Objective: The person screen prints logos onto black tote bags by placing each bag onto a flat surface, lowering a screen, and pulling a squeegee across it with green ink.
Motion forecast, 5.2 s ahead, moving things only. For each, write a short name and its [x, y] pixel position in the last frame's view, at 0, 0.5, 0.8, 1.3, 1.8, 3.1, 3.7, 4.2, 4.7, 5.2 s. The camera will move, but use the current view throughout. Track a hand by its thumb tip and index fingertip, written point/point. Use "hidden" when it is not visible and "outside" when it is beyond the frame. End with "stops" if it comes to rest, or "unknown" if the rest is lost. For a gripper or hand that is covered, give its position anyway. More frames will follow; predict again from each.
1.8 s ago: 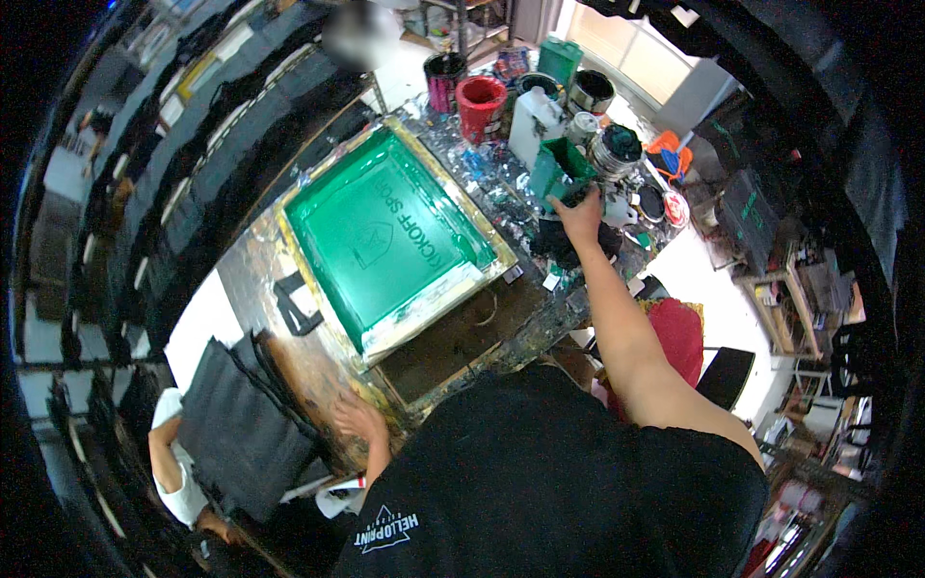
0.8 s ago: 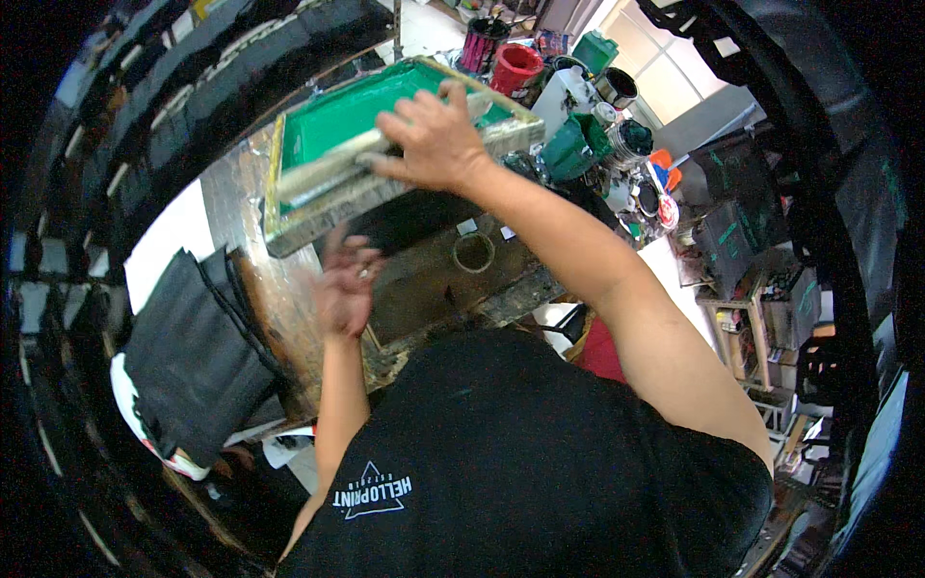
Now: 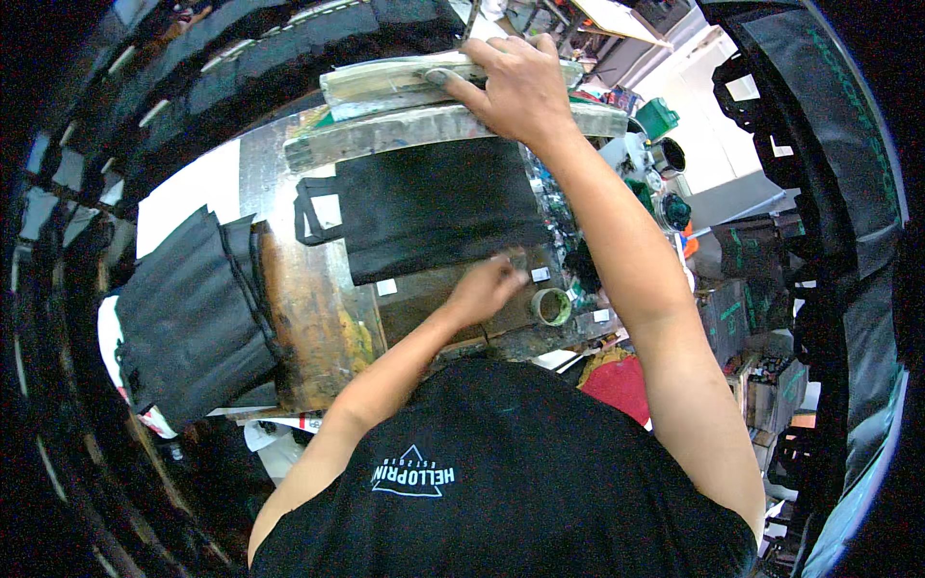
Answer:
wooden screen printing frame: [451, 127] [442, 180] [442, 191] [440, 192] [438, 192] [439, 187] [444, 196] [443, 182] stops
wooden squeegee: [441, 81] [452, 221] [451, 192] [427, 108] [425, 129] [458, 239] [422, 127] [416, 126] [413, 130] [424, 169]
left hand: [520, 276]/[520, 245] [354, 282]/[381, 274] [360, 292]/[387, 289] [357, 301]/[379, 302] [353, 303]/[371, 309] [359, 292]/[391, 291] [351, 297]/[387, 312] [392, 218]/[372, 214] [406, 117]/[375, 115] [416, 161]/[384, 157]
right hand: [446, 83]/[467, 55] [482, 228]/[466, 195] [484, 197]/[471, 167] [442, 97]/[432, 86] [443, 125]/[431, 106] [477, 242]/[463, 217] [443, 107]/[427, 94] [438, 107]/[425, 93] [456, 117]/[445, 99] [469, 157]/[463, 141]

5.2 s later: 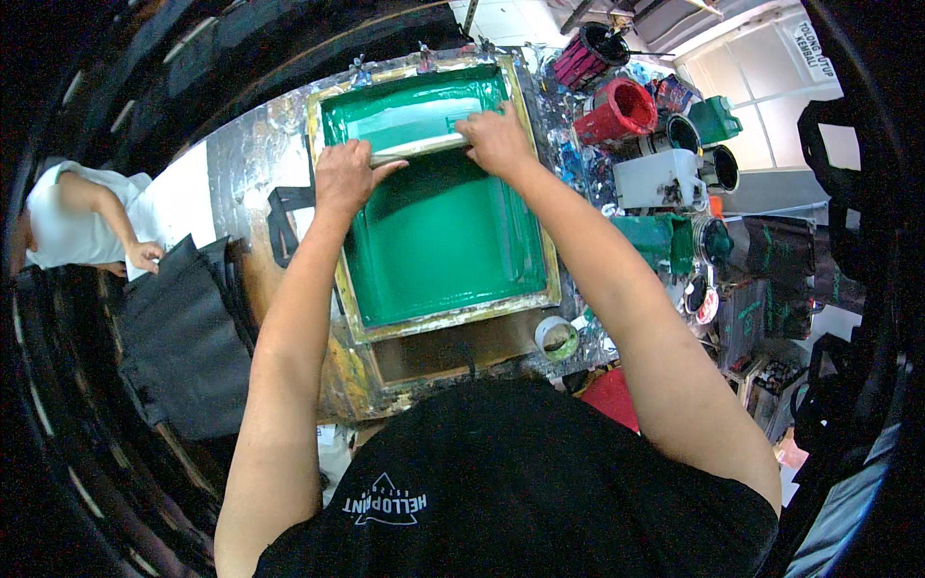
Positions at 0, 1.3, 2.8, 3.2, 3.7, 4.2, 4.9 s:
wooden screen printing frame: [434, 199] [434, 199] [439, 127] [435, 102] [430, 90] [413, 87] [417, 89]
wooden squeegee: [422, 149] [437, 297] [400, 89] [380, 41] [371, 34] [360, 49] [370, 43]
black tote bag: [293, 224] [293, 224] [293, 224] [437, 198] [394, 226] [211, 278] [101, 481]
left hand: [402, 165]/[362, 162] [431, 310]/[389, 273] [279, 243]/[223, 209] [376, 284]/[341, 283] [287, 254]/[288, 249] [136, 333]/[137, 328] [351, 370]/[346, 367]
right hand: [471, 150]/[463, 131] [474, 303]/[456, 280] [408, 97]/[474, 41] [392, 33]/outside [373, 25]/outside [375, 39]/outside [375, 41]/outside

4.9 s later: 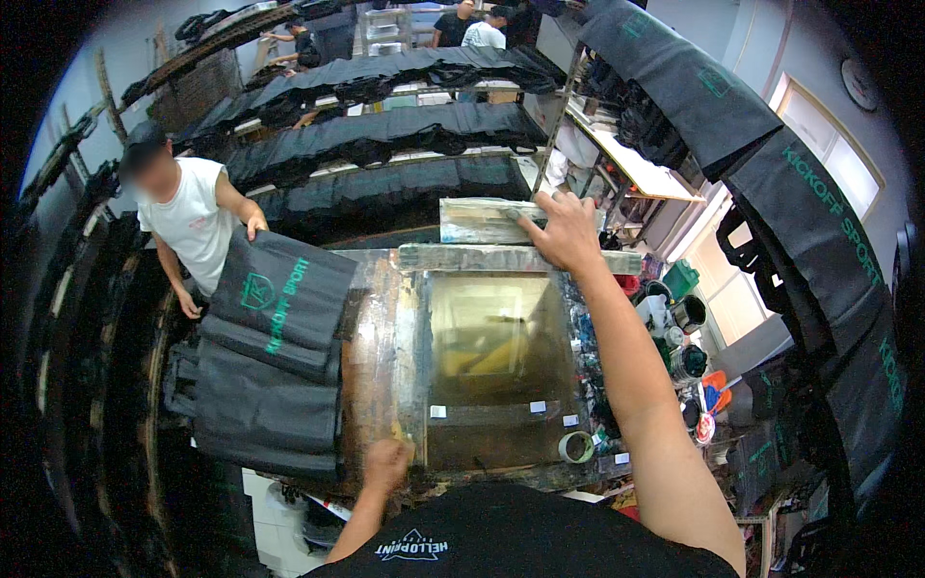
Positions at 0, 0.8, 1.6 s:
left hand: [408, 449]/[404, 448] [551, 461]/[565, 432] [389, 400]/[380, 387]

